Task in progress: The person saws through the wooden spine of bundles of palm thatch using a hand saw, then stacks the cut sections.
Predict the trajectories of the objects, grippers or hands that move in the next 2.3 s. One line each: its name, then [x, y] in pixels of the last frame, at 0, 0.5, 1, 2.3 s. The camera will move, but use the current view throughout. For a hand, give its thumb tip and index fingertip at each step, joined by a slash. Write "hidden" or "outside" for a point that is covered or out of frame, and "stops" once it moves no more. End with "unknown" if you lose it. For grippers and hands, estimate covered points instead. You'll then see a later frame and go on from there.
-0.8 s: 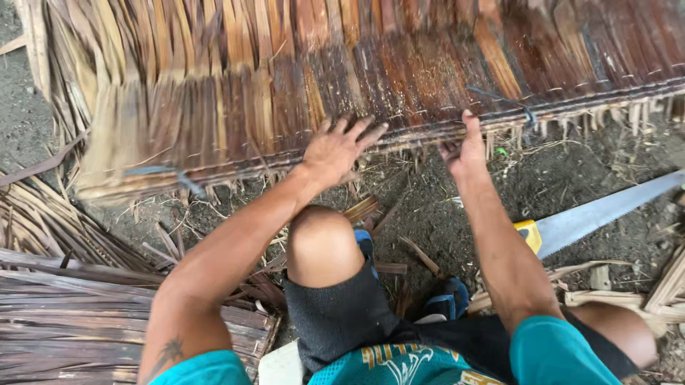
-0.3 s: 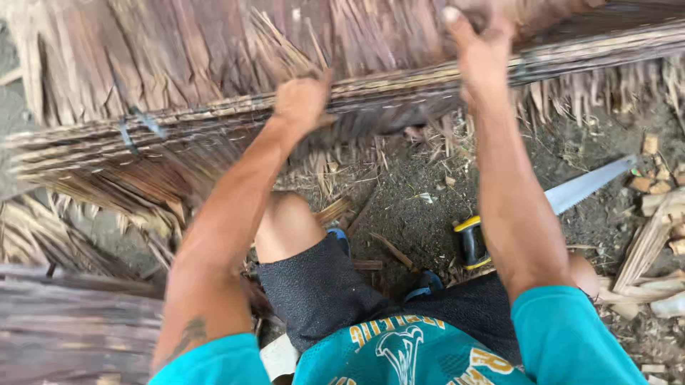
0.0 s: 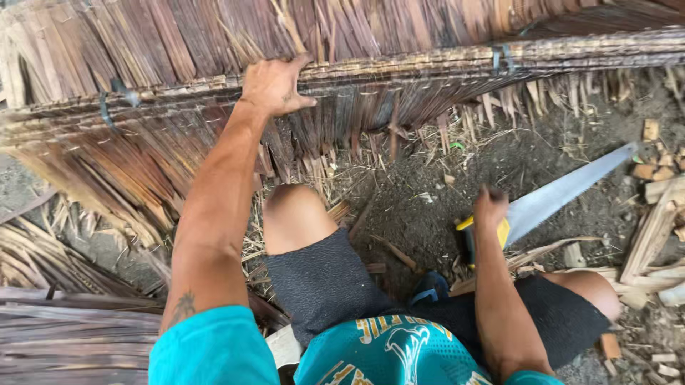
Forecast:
tied bundle of palm thatch panels: [332, 107] [312, 115] [299, 130] [322, 148]
hand saw with yellow handle: [541, 205] [543, 204] [474, 155] [350, 210]
left hand: [313, 108]/[303, 59] [309, 110]/[302, 59] [315, 121]/[308, 70] [312, 144]/[306, 99]
right hand: [484, 176]/[490, 180] [465, 213]/[491, 234] [448, 184]/[476, 176] [373, 279]/[393, 264]

